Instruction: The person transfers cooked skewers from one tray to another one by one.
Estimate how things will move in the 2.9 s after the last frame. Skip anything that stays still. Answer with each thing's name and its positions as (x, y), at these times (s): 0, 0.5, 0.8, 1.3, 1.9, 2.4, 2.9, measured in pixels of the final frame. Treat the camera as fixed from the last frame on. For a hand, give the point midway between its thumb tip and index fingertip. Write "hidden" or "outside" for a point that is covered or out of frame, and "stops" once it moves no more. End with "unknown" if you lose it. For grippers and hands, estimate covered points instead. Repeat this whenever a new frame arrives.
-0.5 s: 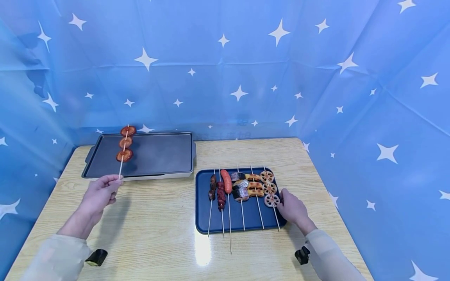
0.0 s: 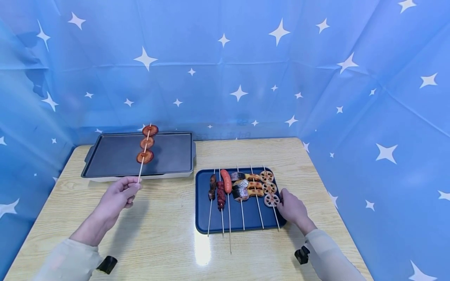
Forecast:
skewer of three brown mushrooms: (146, 144) (163, 147) (167, 150) (178, 159) (187, 167) (194, 172) (201, 182)
left hand: (146, 183) (162, 191) (168, 196) (178, 207) (188, 214) (193, 218) (200, 223)

